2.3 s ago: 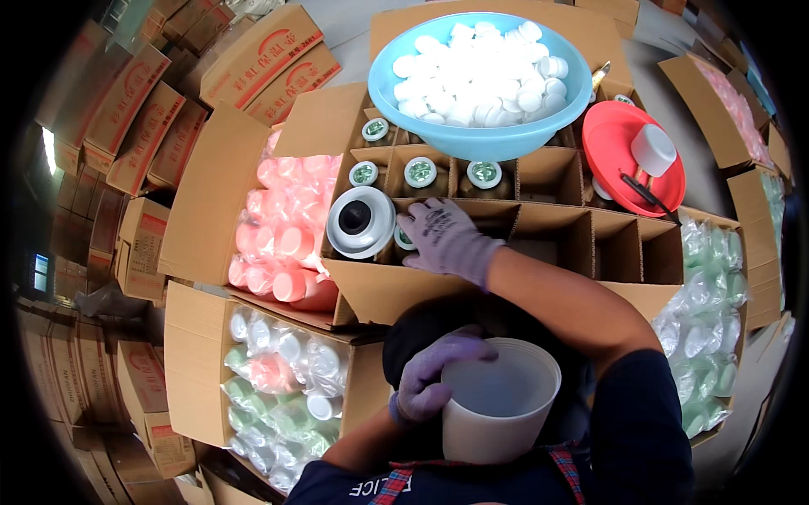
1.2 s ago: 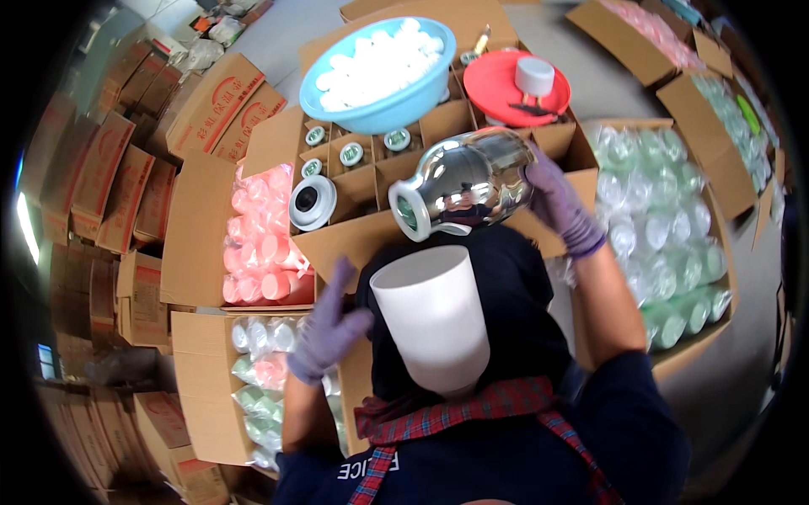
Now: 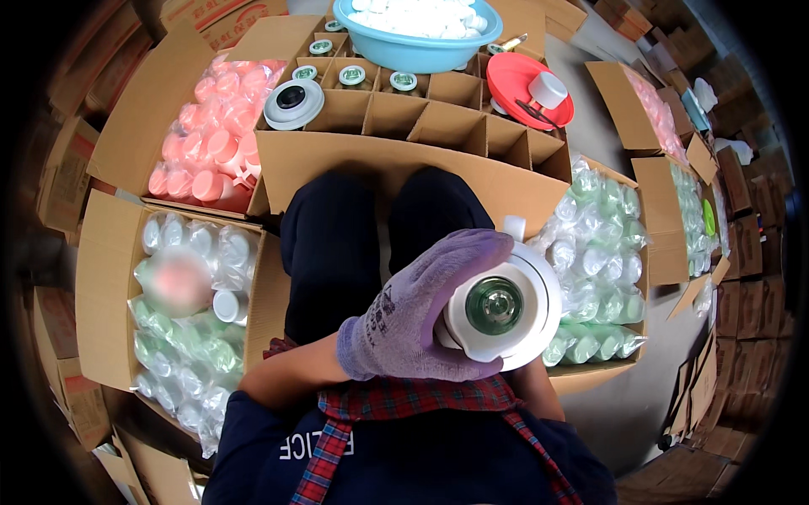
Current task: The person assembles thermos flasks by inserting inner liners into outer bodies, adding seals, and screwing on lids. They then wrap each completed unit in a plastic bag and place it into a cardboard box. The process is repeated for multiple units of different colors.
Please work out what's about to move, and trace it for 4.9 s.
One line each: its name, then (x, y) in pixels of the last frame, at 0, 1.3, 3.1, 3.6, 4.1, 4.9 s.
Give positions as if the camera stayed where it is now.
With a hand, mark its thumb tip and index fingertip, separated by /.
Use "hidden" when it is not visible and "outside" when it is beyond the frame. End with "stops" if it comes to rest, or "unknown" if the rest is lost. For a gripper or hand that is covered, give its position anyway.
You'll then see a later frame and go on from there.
white thermos outer body: (508, 309) (392, 250) (386, 266) (381, 257) (398, 261) (397, 269)
silver glass inner liner: (493, 306) (399, 217) hidden hidden hidden hidden
round thermos base with black center: (293, 104) (293, 109) (407, 187) (408, 188) (410, 184) (402, 207)
left hand: (495, 363)/(505, 244) (284, 106)/(262, 99) (354, 184)/(364, 168) (343, 200)/(359, 188) (358, 209)/(382, 191) (376, 209)/(400, 169)
right hand: (500, 285)/(484, 258) (423, 198)/(421, 165) (447, 299)/(402, 196) (436, 245)/(416, 182) (429, 291)/(416, 186) (421, 227)/(403, 211)

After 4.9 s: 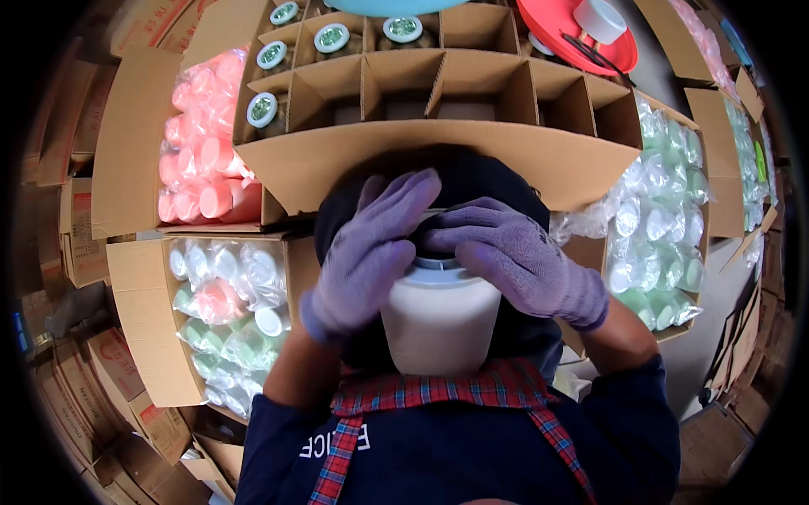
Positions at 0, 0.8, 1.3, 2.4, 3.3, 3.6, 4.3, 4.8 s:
white thermos outer body: (439, 316) (478, 353) (465, 313) (467, 365) (488, 350) (462, 315) (463, 277) (450, 304)
silver glass inner liner: hidden hidden hidden hidden hidden hidden (484, 215) (460, 276)
round thermos base with black center: (435, 256) (505, 336) (478, 280) (508, 364) (525, 337) (475, 252) hidden hidden
small two-pronged tightening tool: (589, 49) (589, 49) hidden (542, 384) (549, 316) (627, 70) (589, 50) (589, 50)
white cup-shaped thermos lid: (599, 19) (599, 19) (599, 19) (599, 19) (599, 19) (599, 19) (583, 3) (597, 0)
left hand: (400, 253)/(424, 178) (452, 371)/(424, 354) (424, 337)/(397, 331) (445, 334)/(446, 318) (467, 382)/(433, 363) (383, 344)/(381, 309) (404, 308)/(385, 245) (391, 342)/(395, 315)
right hand: (463, 278)/(438, 249) (504, 338)/(517, 314) (562, 40)/(569, 44) (559, 399)/(552, 400) (554, 316)/(560, 297) (629, 65)/(635, 63) (563, 13)/outside outside

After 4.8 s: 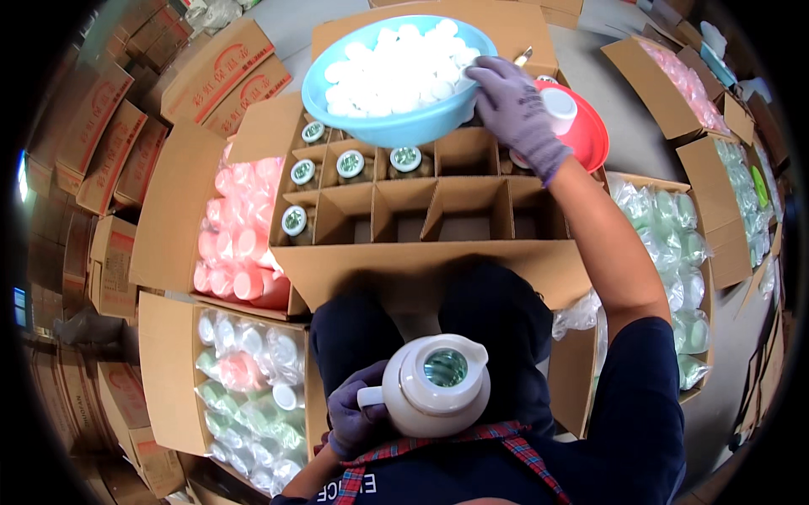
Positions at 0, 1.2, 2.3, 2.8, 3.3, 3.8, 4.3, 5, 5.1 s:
white thermos outer body: (434, 389) (442, 392) (444, 384) (448, 395) (414, 395) (426, 398) stops
white cup-shaped thermos lid: (556, 110) (556, 110) (559, 103) (458, 334) (416, 335) (428, 324) (418, 331) stops
left hand: (382, 412)/(390, 395) (386, 396)/(400, 383) (395, 385)/(400, 356) (425, 428)/(414, 393) (485, 435)/(475, 411) (293, 368)/(279, 366) (283, 368)/(254, 356) (206, 331)/(214, 321) (225, 324)/(242, 306)
right hand: (480, 89)/(469, 70) (477, 366)/(435, 339) (547, 103)/(562, 80) (449, 349)/(465, 294) (437, 296)/(454, 278) (444, 316)/(443, 275) (466, 328)/(462, 267) (422, 324)/(449, 236) (354, 361)/(331, 260)

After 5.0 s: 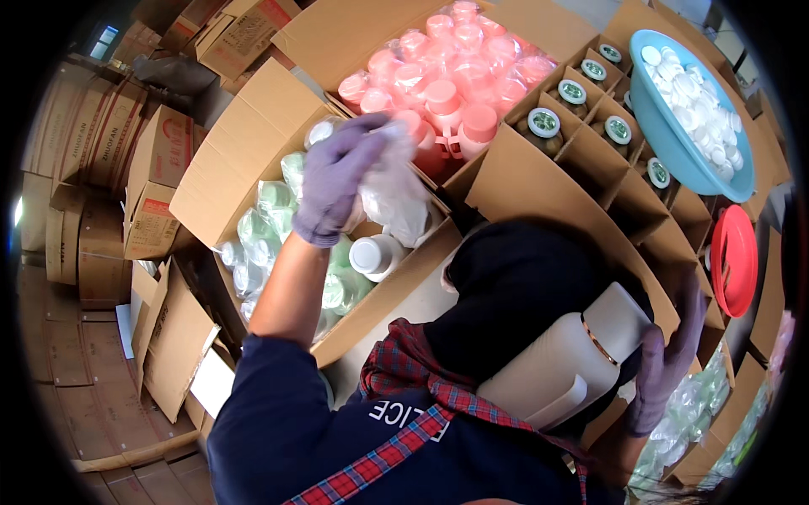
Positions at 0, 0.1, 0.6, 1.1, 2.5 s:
white thermos outer body: (554, 376) (554, 376) (554, 376) (554, 376) (376, 175)
white cup-shaped thermos lid: (617, 322) (617, 322) (617, 322) (617, 322) (272, 167)
clear plastic bag: (397, 189) (477, 209) (640, 188) (630, 231) (354, 176)
left hand: (379, 142)/(393, 139) (512, 171)/(531, 167) (611, 202)/(610, 141) (553, 232)/(560, 213) (334, 213)/(329, 185)
right hand: (650, 325)/(691, 274) (584, 314)/(646, 216) (753, 190)/(735, 166) (652, 298)/(658, 275) (598, 419)/(599, 395)

